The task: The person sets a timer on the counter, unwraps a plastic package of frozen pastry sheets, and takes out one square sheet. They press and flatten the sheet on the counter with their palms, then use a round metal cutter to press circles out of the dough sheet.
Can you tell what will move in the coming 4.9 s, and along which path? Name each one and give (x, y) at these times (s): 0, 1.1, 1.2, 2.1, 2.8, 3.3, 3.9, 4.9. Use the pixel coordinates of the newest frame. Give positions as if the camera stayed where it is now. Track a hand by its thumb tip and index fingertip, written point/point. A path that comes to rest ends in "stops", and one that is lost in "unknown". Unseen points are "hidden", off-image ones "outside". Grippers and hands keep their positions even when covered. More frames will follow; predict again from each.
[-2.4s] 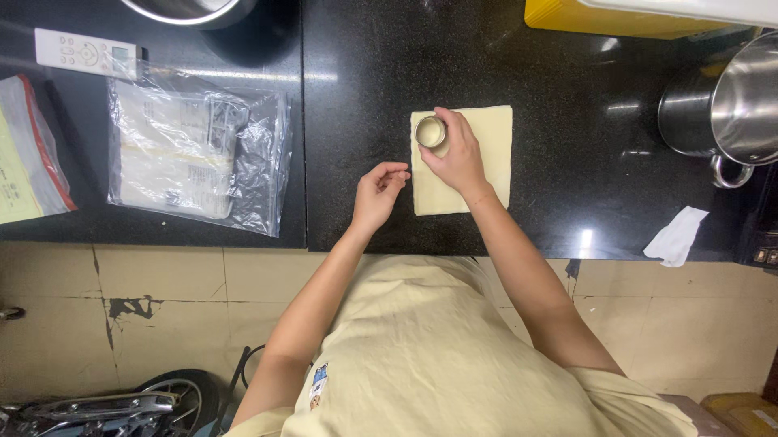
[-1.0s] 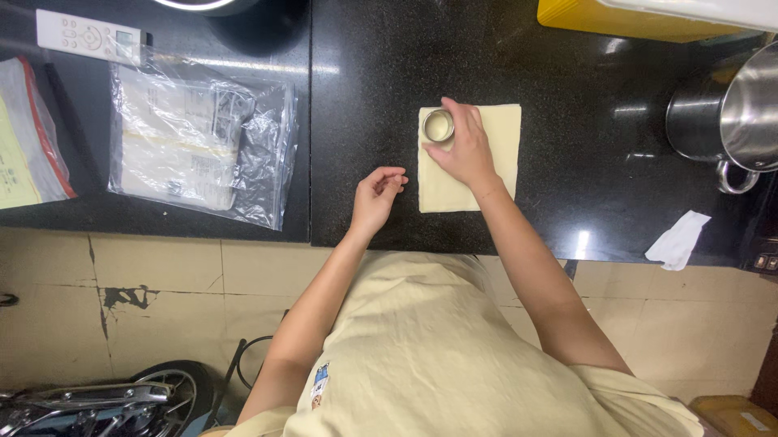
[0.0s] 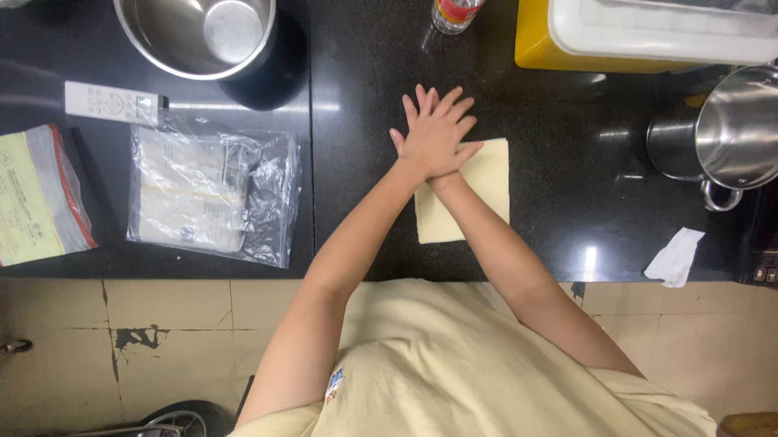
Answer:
left hand: (477, 145)/(469, 120) (475, 161)/(476, 120) (475, 162)/(478, 122) (472, 162)/(480, 125) (472, 175)/(475, 139) (467, 182)/(481, 143) (470, 165)/(464, 120) (464, 159)/(445, 112)
right hand: (389, 131)/(407, 89) (391, 144)/(416, 103) (392, 144)/(416, 105) (392, 149)/(410, 114) (402, 175)/(397, 142) (403, 164)/(411, 128) (403, 174)/(393, 140) (405, 181)/(388, 151)

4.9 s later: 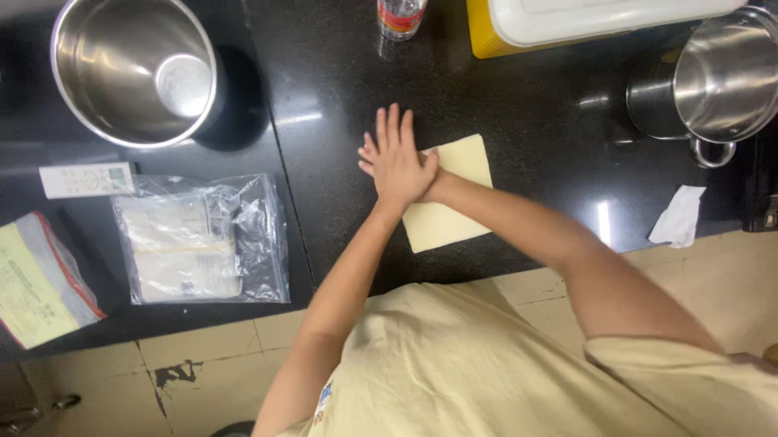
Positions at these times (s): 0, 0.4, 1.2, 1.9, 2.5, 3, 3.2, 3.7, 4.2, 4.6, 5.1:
left hand: (433, 154)/(405, 111) (446, 169)/(447, 112) (444, 164)/(440, 102) (427, 132)/(405, 81) (426, 140)/(406, 101) (407, 161)/(389, 124) (396, 151)/(385, 121) (367, 153)/(361, 123) (362, 158)/(353, 134) (368, 159)/(354, 131) (369, 160)/(356, 132)
right hand: (381, 186)/(358, 160) (377, 166)/(383, 127) (380, 167)/(388, 131) (376, 155)/(370, 117) (378, 169)/(359, 138) (380, 163)/(363, 139) (382, 143)/(379, 112) (381, 150)/(377, 116) (385, 152)/(380, 115) stops

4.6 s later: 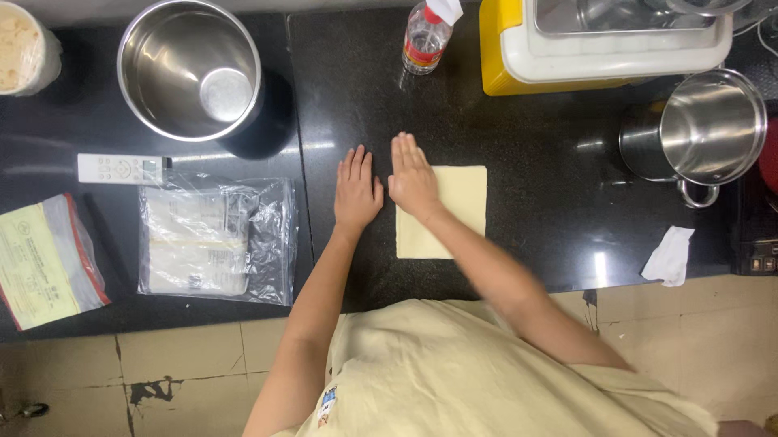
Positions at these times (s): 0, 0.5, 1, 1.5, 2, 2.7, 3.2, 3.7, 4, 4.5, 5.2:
right hand: (391, 173)/(393, 136) (393, 173)/(393, 134) (393, 166)/(401, 130) (417, 193)/(404, 168) (411, 191)/(398, 161) (397, 185)/(378, 155) (395, 182)/(383, 149) (399, 174)/(401, 140) (396, 182)/(388, 150) (399, 168)/(404, 133) (399, 185)/(400, 151)

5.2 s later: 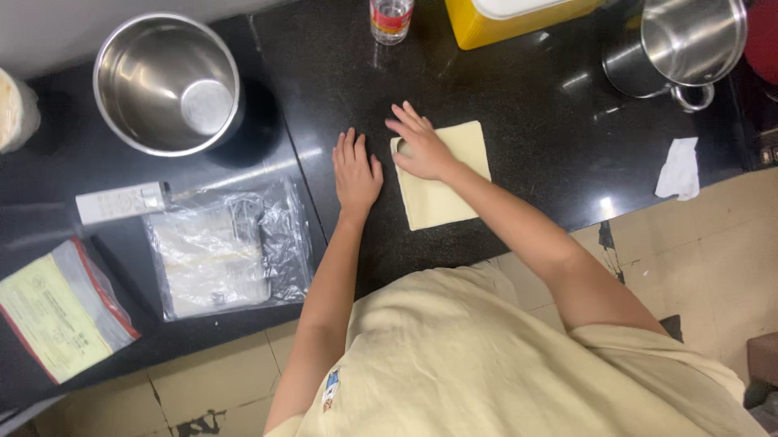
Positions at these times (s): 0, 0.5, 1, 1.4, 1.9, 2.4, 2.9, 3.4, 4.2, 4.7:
round metal cutter: (404, 148) (416, 152) (418, 154) (423, 169) (415, 163) (408, 150) hidden hidden hidden hidden
left hand: (374, 155)/(361, 133) (407, 152)/(398, 142) (419, 165)/(409, 149) (420, 183)/(411, 162) (416, 176)/(405, 159) (403, 152)/(390, 138) (416, 134)/(420, 92) (420, 161)/(408, 149) (409, 154)/(402, 145) (417, 152)/(407, 142)
right hand: (393, 154)/(387, 121) (412, 165)/(410, 140) (419, 170)/(412, 132) (435, 171)/(422, 159) (428, 167)/(419, 150) (411, 169)/(406, 134) (470, 146)/(478, 124) (463, 154)/(473, 129) (464, 158)/(479, 130) (467, 165)/(484, 140)

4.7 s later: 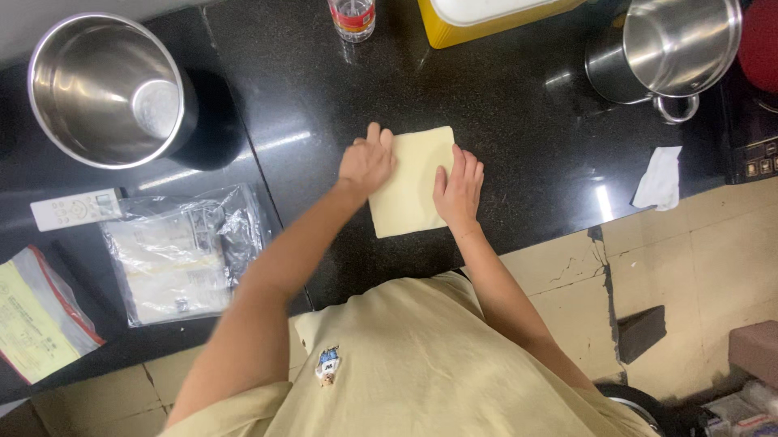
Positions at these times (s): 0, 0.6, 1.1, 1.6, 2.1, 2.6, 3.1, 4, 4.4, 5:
round metal cutter: hidden hidden hidden hidden (376, 152) (382, 157) (383, 158) (379, 171) (377, 176) hidden
square pale yellow pastry sheet: (413, 182) (413, 182) (413, 182) (413, 182) (413, 182) (413, 179) (413, 180) (419, 181) (425, 182) (430, 187)
left hand: (388, 154)/(378, 144) (373, 156)/(372, 141) (390, 149)/(381, 138) (386, 155)/(378, 142) (397, 168)/(360, 125) (389, 168)/(373, 147) (383, 165)/(376, 151) (395, 210)/(386, 217) (406, 218)/(400, 228) (416, 229)/(407, 241)
right hand: (440, 170)/(457, 145) (440, 168)/(456, 143) (440, 166)/(457, 140) (440, 168)/(455, 142) (432, 164)/(453, 129) (395, 175)/(389, 140) (391, 164)/(381, 145) (365, 169)/(373, 153) (369, 188)/(377, 165) (378, 198)/(380, 187)

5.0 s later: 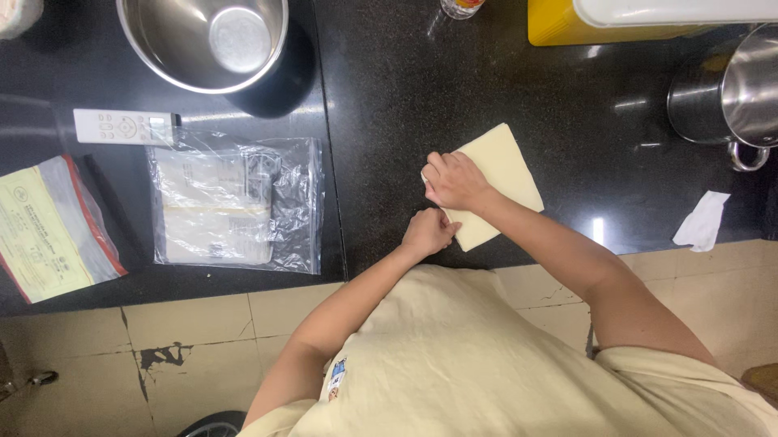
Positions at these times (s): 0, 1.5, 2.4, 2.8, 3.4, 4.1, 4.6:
round metal cutter: hidden hidden hidden (441, 164) (469, 201) (476, 117) (474, 137)
square pale yellow pastry sheet: (484, 187) (479, 194) (483, 186) (473, 195) (482, 199) (472, 197) (464, 192)
left hand: (459, 226)/(447, 235) (456, 230)/(442, 236) (457, 221)/(443, 229) (430, 211)/(425, 206) (450, 217)/(458, 202) (444, 166)/(443, 164) (425, 163)/(420, 154)
right hand: (429, 186)/(434, 177) (423, 191)/(429, 179) (422, 178)/(430, 169) (428, 165)/(442, 153) (455, 210)/(469, 185) (466, 126)/(481, 100) (460, 150)/(475, 117)

